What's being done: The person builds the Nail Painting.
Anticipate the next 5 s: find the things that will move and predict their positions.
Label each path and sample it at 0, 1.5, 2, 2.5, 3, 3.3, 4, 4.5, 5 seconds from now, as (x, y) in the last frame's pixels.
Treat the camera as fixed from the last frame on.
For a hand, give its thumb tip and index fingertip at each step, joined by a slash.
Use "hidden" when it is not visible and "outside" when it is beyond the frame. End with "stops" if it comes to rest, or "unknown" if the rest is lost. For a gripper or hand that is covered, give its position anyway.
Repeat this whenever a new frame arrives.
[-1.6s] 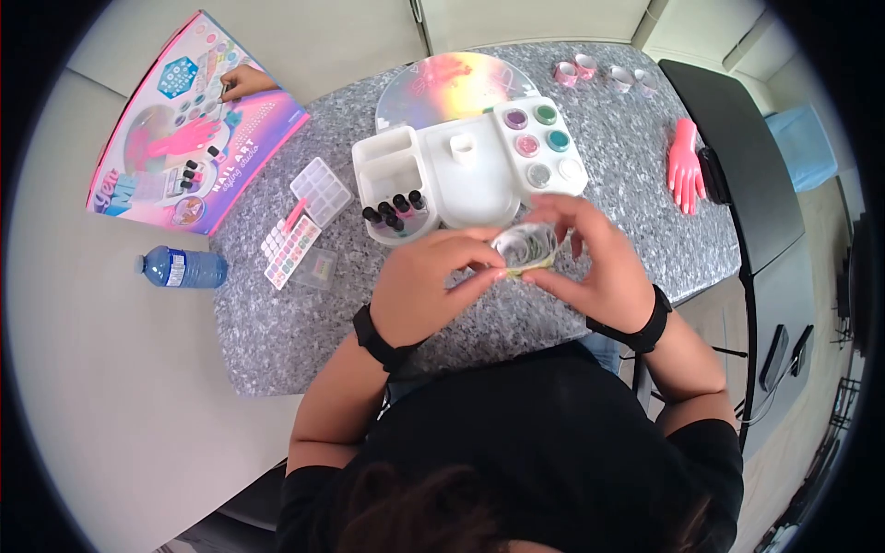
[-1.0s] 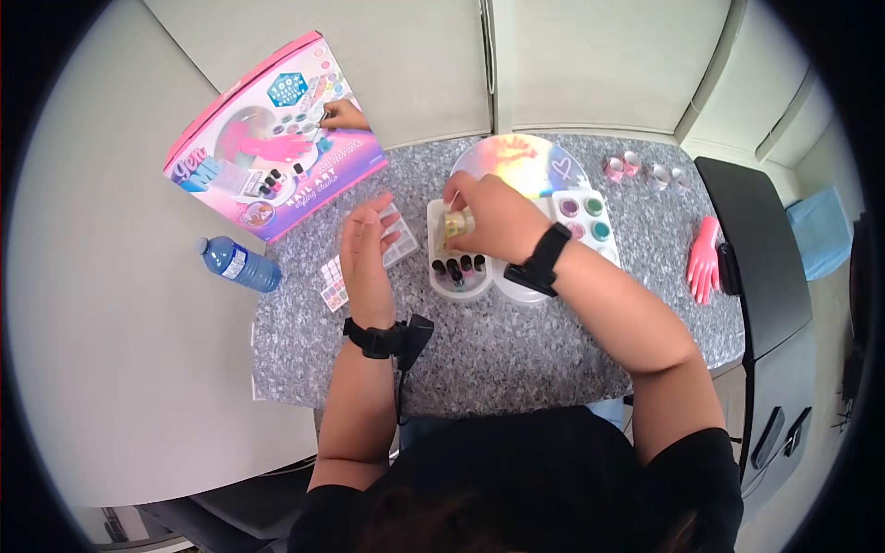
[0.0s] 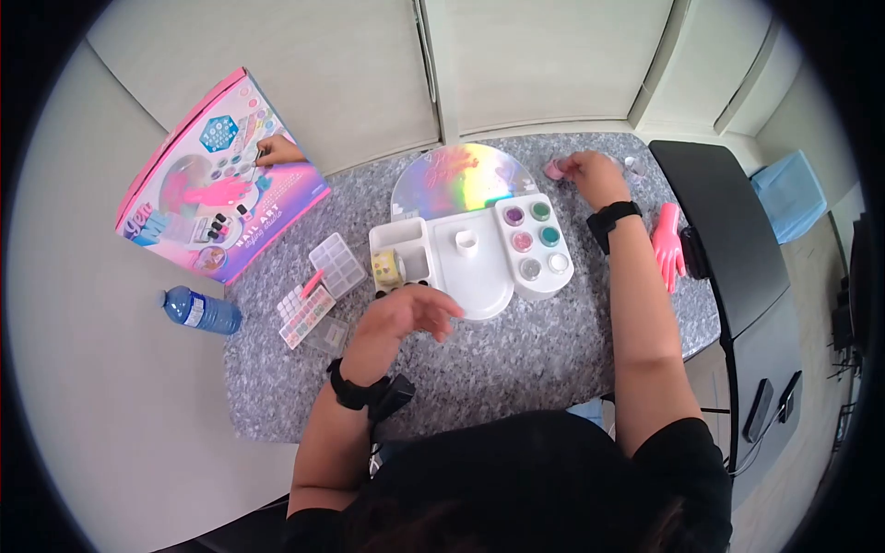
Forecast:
pink patterned coiled sticker strips: (556, 169) (470, 350) (460, 352) (453, 354) (441, 335) (429, 334) (416, 339) (419, 340) (425, 339)
left hand: (408, 305)/(446, 306) (399, 313)/(395, 292) (468, 356)/(455, 333) (443, 374)/(426, 358) (432, 365)/(417, 349) (425, 358)/(405, 346) (409, 349)/(381, 341) (408, 338)/(395, 333) (398, 338)/(394, 331)
right hand: (573, 168)/(566, 164) (491, 352)/(486, 336) (483, 344)/(481, 336) (477, 372)/(479, 362) (474, 359)/(474, 352) (460, 356)/(452, 350) (448, 354)/(427, 352) stops

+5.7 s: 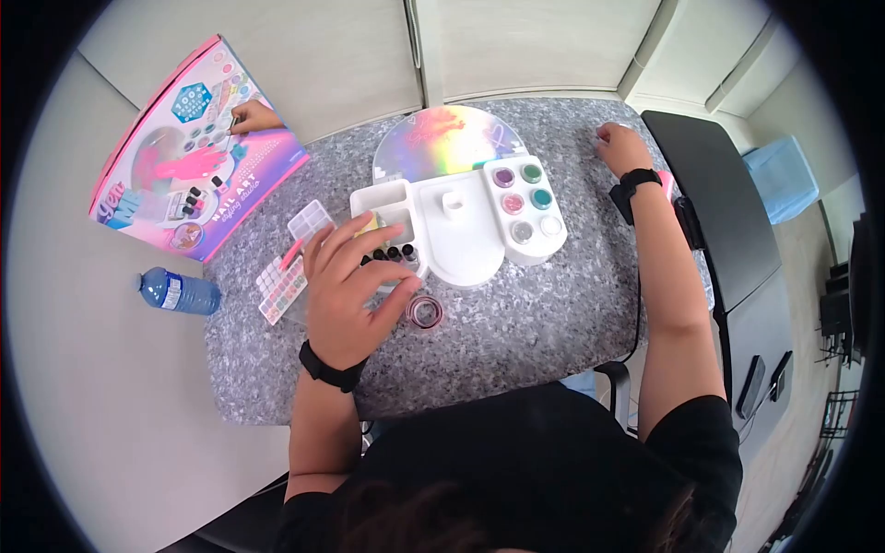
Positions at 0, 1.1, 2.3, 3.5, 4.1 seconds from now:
pink patterned coiled sticker strips: (425, 311) (416, 313) (435, 313) (446, 311) (445, 303)
white curled sticker strip: (602, 138) (419, 311) hidden hidden hidden
white curled sticker strip: (621, 135) (621, 135) (621, 135) (439, 296) hidden
left hand: (409, 278)/(400, 277) (397, 315)/(387, 301) (423, 313)/(401, 323) (440, 316)/(425, 312) (429, 295)/(409, 308)
right hand: (600, 139)/(599, 129) (444, 332)/(442, 325) (476, 305)/(470, 291) (474, 328)/(456, 325) (470, 325)/(467, 319)

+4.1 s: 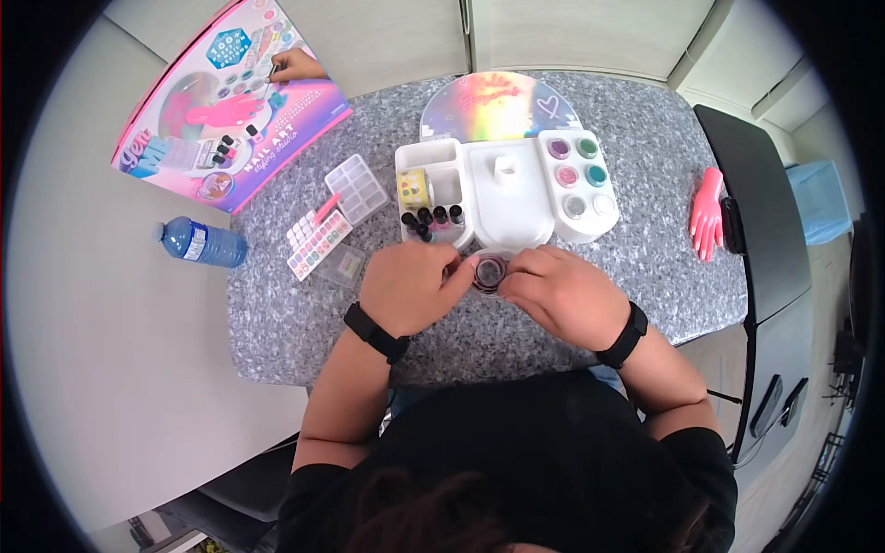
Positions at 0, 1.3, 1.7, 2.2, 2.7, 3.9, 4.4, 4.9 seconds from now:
pink patterned coiled sticker strips: (489, 272) (458, 175) (445, 182) (446, 190) hidden (456, 227) stops
white nail studio tray: (507, 189) (507, 189) (507, 189) (507, 189) (507, 189) (514, 211) stops
clear compartment box: (355, 188) (355, 188) (355, 188) (355, 188) (355, 188) (351, 182) (366, 186) (391, 153)
left hand: (473, 261)/(449, 274) (369, 192)/(380, 172) (380, 185)/(366, 164) (375, 183)/(379, 170) (366, 182)/(381, 173) (362, 177)/(361, 178) (383, 218)/(347, 151) (424, 194)/(370, 102)
right hand: (514, 298)/(512, 291) (470, 179)/(455, 124) (454, 185)/(423, 135) (439, 171)/(429, 136) (435, 232)/(427, 224) (439, 203)/(453, 168) (437, 199)/(446, 178) (422, 146)/(413, 91)

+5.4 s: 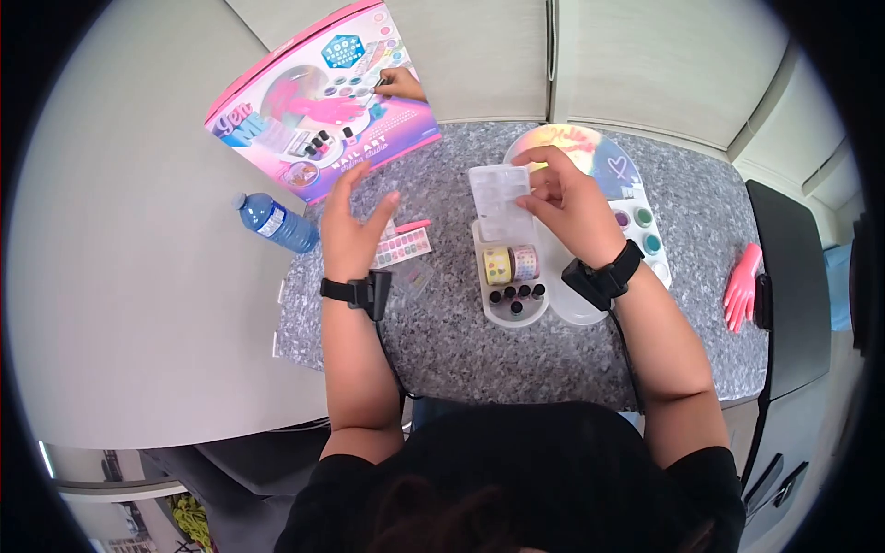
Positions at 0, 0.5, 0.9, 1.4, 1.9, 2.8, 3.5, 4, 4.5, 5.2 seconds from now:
sheet of white false nails: (387, 229) (378, 234) (383, 239) (400, 182) (494, 205) (474, 214) (474, 214) (474, 214) hidden hidden
colorful nail sticker sheet: (401, 249) (401, 249) (401, 249) (401, 249) (401, 249) (419, 226) (438, 311) stops
small clear plastic packet: (413, 276) (413, 276) (413, 276) (413, 276) (413, 276) (413, 276) (415, 277) (407, 248) (461, 230) (497, 225)
left hand: (397, 194)/(364, 161) (377, 243)/(366, 218) (383, 247)/(375, 229) (378, 196)/(364, 178) (402, 211)/(393, 185) (418, 239)/(401, 232) (420, 292)/(409, 241) (404, 262)/(407, 211) (443, 254)/(425, 178) (440, 245)/(440, 236)
right hand: (522, 201)/(520, 165) (525, 202)/(517, 174) (529, 183)/(522, 161) (501, 199)/(496, 177) (524, 184)/(525, 178) (499, 220)/(502, 205) (484, 274)/(477, 251) (497, 264)/(489, 239) (489, 228)/(483, 207) (519, 226)/(529, 217)

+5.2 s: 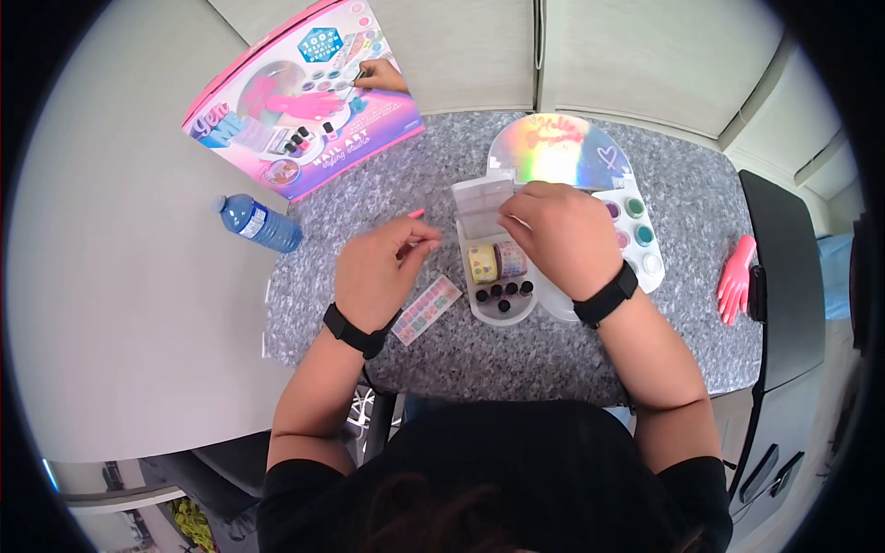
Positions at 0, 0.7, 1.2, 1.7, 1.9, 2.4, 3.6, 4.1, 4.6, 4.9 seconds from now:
colorful nail sticker sheet: (426, 310) (428, 306) (425, 310) (465, 219) (477, 220) (464, 238) (518, 221) stops
small pink nail tool: (415, 214) (415, 214) (415, 214) (415, 214) (415, 214) (415, 214) (415, 198) (482, 218) (523, 207) (523, 207)
left hand: (424, 243)/(424, 233) (412, 342)/(406, 334) (416, 345)/(412, 337) (427, 280)/(423, 270) (422, 264)/(421, 254) (441, 254)/(442, 242) (408, 204)/(405, 197) (482, 224)/(478, 207) (482, 236)/(473, 224) (482, 235)/(473, 225)
right hand: (505, 221)/(516, 212) (462, 285)/(453, 269) (461, 287)/(449, 268) (500, 207)/(495, 199) (501, 213)/(494, 207) (495, 224)/(485, 210) (519, 230)/(520, 219) (515, 232)/(513, 218) (534, 216)/(535, 197) (535, 215)/(536, 197)

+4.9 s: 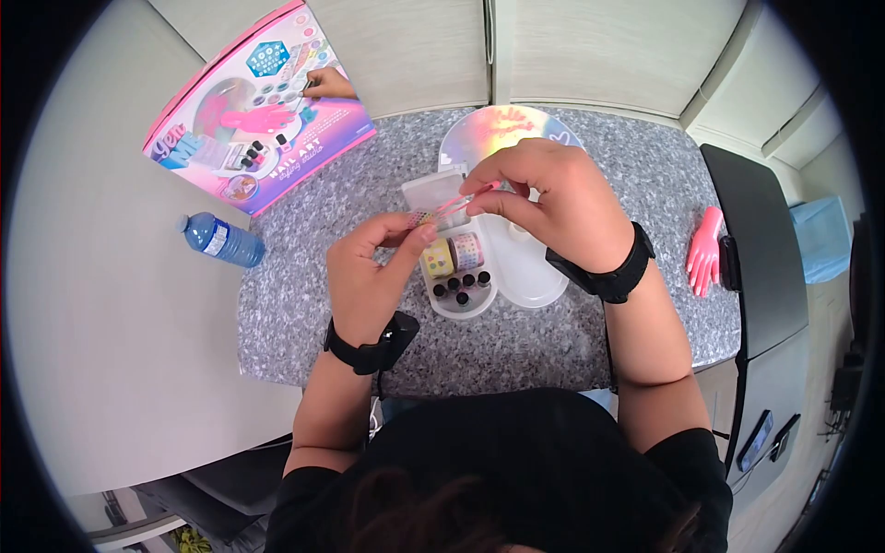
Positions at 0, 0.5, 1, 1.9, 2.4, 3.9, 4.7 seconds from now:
small pink nail tool: (467, 198) (464, 201) (466, 209) (500, 202) stops
pink practice hand: (705, 252) (705, 252) (705, 252) (705, 252) (709, 236) (627, 220) (589, 213)
left hand: (429, 230)/(421, 220) (428, 231)/(421, 221) (438, 227)/(431, 209) (429, 253)/(406, 206) (471, 256)/(463, 204) (490, 292)/(489, 232) (481, 282)/(478, 222)
right hand: (476, 203)/(476, 185) (476, 202)/(475, 188) (476, 205)/(482, 199) (589, 241)/(622, 184) (670, 252)/(701, 238) (631, 264)/(638, 222) (573, 261)/(597, 209)

